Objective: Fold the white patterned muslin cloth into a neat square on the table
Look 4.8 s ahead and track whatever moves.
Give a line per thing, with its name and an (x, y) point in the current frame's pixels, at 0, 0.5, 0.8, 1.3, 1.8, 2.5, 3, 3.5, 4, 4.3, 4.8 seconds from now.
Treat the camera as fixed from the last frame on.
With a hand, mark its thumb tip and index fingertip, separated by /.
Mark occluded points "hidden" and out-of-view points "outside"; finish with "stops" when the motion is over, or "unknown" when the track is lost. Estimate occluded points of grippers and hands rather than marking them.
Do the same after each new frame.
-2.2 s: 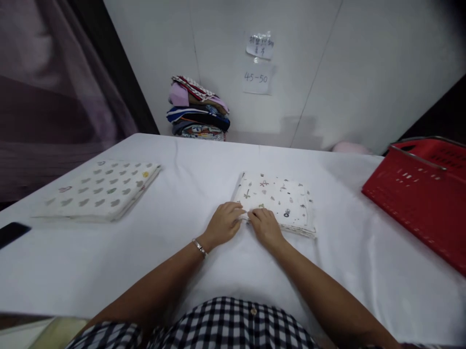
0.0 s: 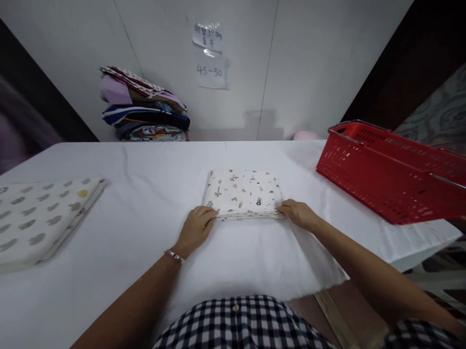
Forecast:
left hand: (214, 217)/(219, 214) (213, 218)/(220, 214) (212, 216)/(218, 212) (212, 216)/(217, 212) (212, 216)/(216, 212) (210, 218)/(214, 215) (227, 216)/(230, 212) (227, 215)/(230, 214) (227, 213)/(227, 217) (227, 215)/(227, 217) (223, 217)/(223, 218)
right hand: (285, 211)/(279, 215) (290, 215)/(281, 214) (285, 216)/(280, 216) (287, 215)/(279, 216) (287, 214)/(282, 215) (277, 215)/(275, 216) (253, 216)/(248, 214) (248, 214)/(242, 213) stops

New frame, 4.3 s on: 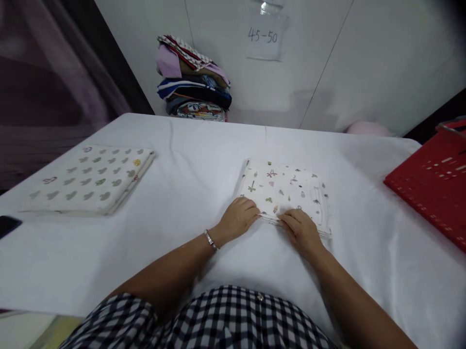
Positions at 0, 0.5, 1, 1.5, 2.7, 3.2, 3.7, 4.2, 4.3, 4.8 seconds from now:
white muslin cloth with small colorful prints: (282, 191) (283, 192) (283, 193) (282, 196) (281, 198) (281, 199) (279, 199) (270, 190) stops
left hand: (260, 216)/(259, 216) (255, 216)/(254, 215) (242, 212)/(242, 210) (239, 210)/(239, 212) (256, 212)/(254, 197) (256, 213)/(255, 199) (247, 181)/(240, 172) (238, 170)/(229, 160) (237, 171)/(226, 161) (234, 207)/(235, 204)
right hand: (283, 222)/(276, 217) (283, 223)/(276, 217) (284, 224)/(276, 218) (287, 224)/(279, 219) (315, 178)/(316, 183) (314, 175)/(315, 181) (311, 188)/(315, 191) (301, 178)/(305, 176) (295, 176)/(301, 174) (295, 201)/(290, 199)

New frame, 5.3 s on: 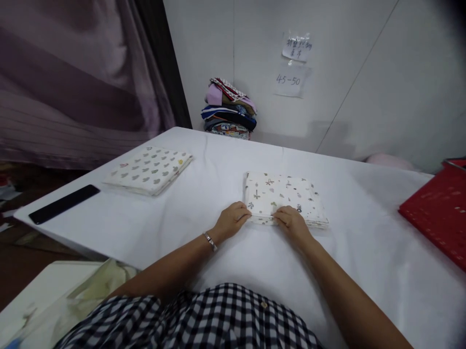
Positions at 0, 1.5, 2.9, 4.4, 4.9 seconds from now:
left hand: (249, 215)/(252, 217) (256, 220)/(259, 219) (283, 231)/(285, 228) (312, 236)/(309, 238) (309, 242)/(304, 244)
right hand: (275, 217)/(271, 218) (286, 223)/(279, 220) (318, 231)/(308, 227) (315, 241)/(318, 249) (318, 238)/(318, 242)

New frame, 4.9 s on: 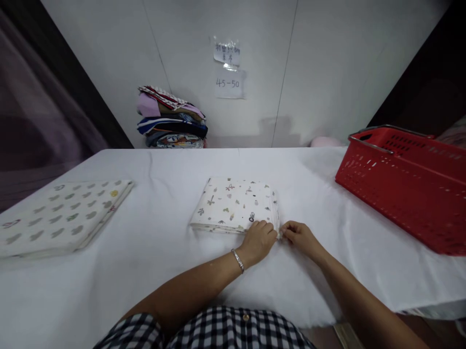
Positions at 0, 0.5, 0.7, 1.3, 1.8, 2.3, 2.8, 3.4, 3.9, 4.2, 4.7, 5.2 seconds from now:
white muslin cloth with small colorful prints: (237, 204) (237, 203) (237, 204) (249, 201) stops
left hand: (275, 237)/(272, 239) (270, 237)/(272, 239) (271, 237)/(272, 240) (211, 236)/(224, 232) (234, 236)/(238, 233) (234, 234)/(236, 234) (233, 240)/(237, 231) (225, 240)/(235, 229) (237, 235)/(240, 233) (235, 235)/(240, 235) (235, 236)/(239, 238) (233, 226)/(235, 213)
right hand: (281, 230)/(282, 234) (276, 204)/(275, 199) (269, 191)/(268, 181) (281, 230)/(281, 225) (279, 231)/(272, 228) (282, 232)/(274, 228) (280, 236)/(270, 227) (280, 237)/(271, 227) (262, 233)/(256, 231) (266, 235)/(258, 234) (258, 237)/(250, 228) (251, 246)/(240, 230)

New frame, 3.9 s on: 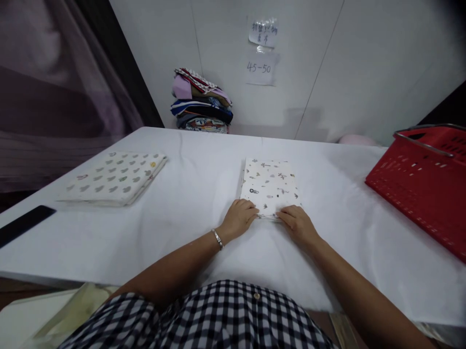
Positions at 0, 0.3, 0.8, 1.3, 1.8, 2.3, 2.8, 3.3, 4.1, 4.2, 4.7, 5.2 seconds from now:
white muslin cloth with small colorful prints: (270, 187) (270, 187) (268, 186) (269, 189) (267, 187) (272, 191) (279, 189) (280, 188) (283, 194) stops
left hand: (257, 215)/(259, 215) (255, 215)/(259, 217) (255, 216)/(258, 219) (253, 207)/(256, 196) (251, 207)/(255, 196) (254, 209)/(251, 194) (238, 186)/(244, 180) (238, 182)/(245, 180) (249, 183)/(249, 183) (250, 179)/(249, 178) (253, 172)/(251, 168) (266, 187)/(264, 177)
right hand: (281, 218)/(274, 216) (284, 221)/(276, 219) (277, 221)/(270, 211) (268, 228)/(260, 212) (282, 205)/(281, 193) (296, 191)/(296, 176) (279, 208)/(275, 203) (280, 225)/(273, 215) (287, 218)/(281, 205) (278, 219)/(272, 205) (268, 223)/(261, 209) (270, 223)/(264, 205)

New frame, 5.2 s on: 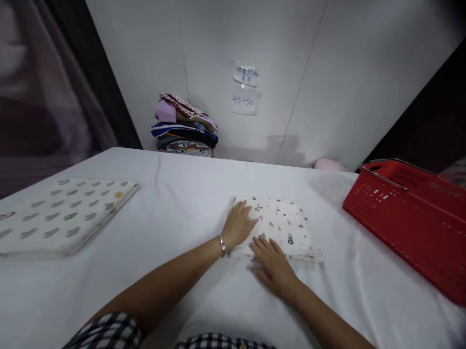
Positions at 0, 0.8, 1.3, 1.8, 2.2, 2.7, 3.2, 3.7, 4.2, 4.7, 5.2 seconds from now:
white muslin cloth with small colorful prints: (272, 226) (271, 225) (266, 229) (251, 227) (257, 221) (257, 219) (256, 217) stops
left hand: (254, 219)/(251, 208) (244, 208)/(238, 200) (236, 207)/(232, 204) (217, 223)/(216, 210) (214, 218)/(221, 211) (213, 218)/(220, 209) (268, 256)/(267, 250) stops
right hand: (259, 265)/(252, 243) (300, 216)/(304, 210) (290, 212)/(297, 202) (267, 207)/(267, 196) (245, 268)/(235, 250) (239, 273)/(234, 247) (305, 218)/(302, 216) (297, 212)/(299, 214) (296, 211)/(300, 216) (294, 212)/(299, 215) (296, 215)/(303, 218)

